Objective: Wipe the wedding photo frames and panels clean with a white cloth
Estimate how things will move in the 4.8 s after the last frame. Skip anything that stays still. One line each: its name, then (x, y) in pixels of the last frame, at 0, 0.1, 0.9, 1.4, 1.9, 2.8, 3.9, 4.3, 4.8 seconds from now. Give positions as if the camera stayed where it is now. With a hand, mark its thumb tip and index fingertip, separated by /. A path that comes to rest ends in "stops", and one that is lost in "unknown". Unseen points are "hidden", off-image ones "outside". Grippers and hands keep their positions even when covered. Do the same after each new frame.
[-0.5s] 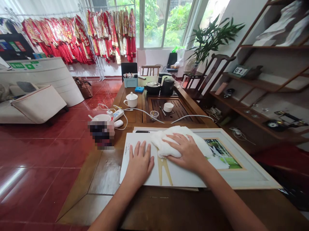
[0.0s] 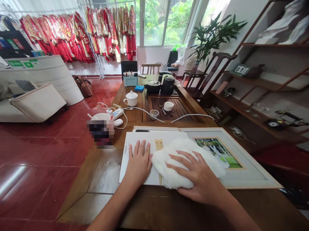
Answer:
white cloth: (187, 162) (188, 161) (187, 156) (180, 143) (185, 156) (179, 141) (179, 141) (188, 164) (181, 143)
right hand: (179, 182)/(166, 166) (179, 180)/(167, 163) (180, 178)/(167, 162) (170, 157)/(163, 144) (176, 174)/(165, 159) (168, 153)/(162, 140) (167, 152)/(162, 138) (180, 183)/(167, 165) (168, 153)/(162, 139)

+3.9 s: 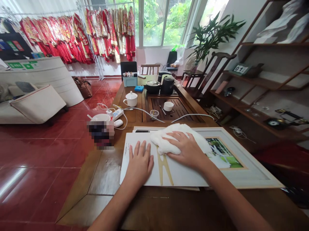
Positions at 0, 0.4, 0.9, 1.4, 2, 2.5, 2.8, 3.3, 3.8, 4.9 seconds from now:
white cloth: (180, 141) (189, 164) (181, 143) (182, 141) (185, 155) (183, 148) (184, 158) (183, 156) (183, 146) (185, 151)
right hand: (168, 152)/(162, 139) (180, 183)/(167, 165) (169, 153)/(162, 139) (168, 152)/(162, 138) (181, 178)/(165, 161) (174, 164)/(164, 150) (182, 182)/(168, 167) (179, 176)/(165, 161) (173, 161)/(164, 146) (176, 167)/(165, 153)

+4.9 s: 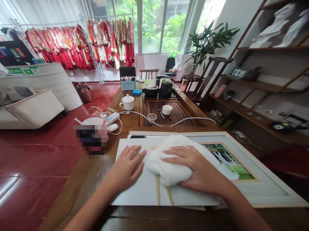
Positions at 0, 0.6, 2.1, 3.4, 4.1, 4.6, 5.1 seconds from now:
white cloth: (186, 160) (187, 166) (189, 177) (186, 171) (179, 156) (187, 170) (187, 171)
right hand: (176, 180)/(162, 162) (182, 190)/(166, 171) (174, 188)/(161, 165) (167, 183)/(159, 162) (163, 166)/(156, 149) (172, 182)/(161, 163) (171, 185)/(161, 166)

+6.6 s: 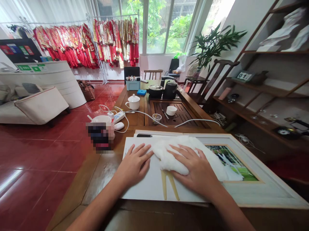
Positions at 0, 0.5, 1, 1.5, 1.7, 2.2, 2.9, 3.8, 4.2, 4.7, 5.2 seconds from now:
white cloth: (188, 157) (195, 172) (195, 176) (188, 157) (191, 168) (189, 161) (201, 183) (201, 183) (189, 160) (207, 194) (182, 134)
right hand: (172, 169)/(166, 152) (180, 187)/(168, 166) (181, 192)/(169, 171) (171, 167)/(165, 149) (175, 179)/(167, 160) (172, 170)/(166, 152) (182, 193)/(172, 171) (183, 194)/(172, 172) (171, 170)/(166, 152) (200, 211)/(183, 185) (177, 143)/(168, 130)

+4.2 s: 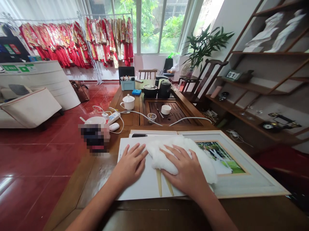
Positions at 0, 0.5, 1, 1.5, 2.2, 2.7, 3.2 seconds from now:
white cloth: (182, 157) (199, 188) (175, 132) (159, 130) (176, 137) (187, 137) (192, 139)
left hand: (143, 161)/(151, 151) (143, 161)/(151, 151) (143, 161)/(151, 153) (130, 147)/(124, 143) (130, 148)/(123, 147) (127, 147)/(121, 146) (124, 148)/(120, 146)
right hand: (165, 168)/(160, 151) (193, 204)/(176, 181) (170, 141)/(162, 128) (155, 137)/(149, 129) (176, 142)/(171, 134) (188, 142)/(184, 134) (193, 143)/(189, 136)

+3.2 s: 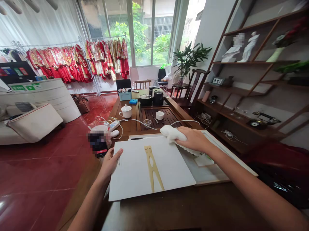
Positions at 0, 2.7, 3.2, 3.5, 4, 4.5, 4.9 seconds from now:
white cloth: (177, 137) (163, 151) stops
wedding photo panel with white back and yellow stand: (152, 166) (208, 175) (245, 160) (265, 151) (216, 157) (207, 159) (206, 158)
left hand: (124, 149)/(120, 148) (160, 186)/(142, 172) unknown

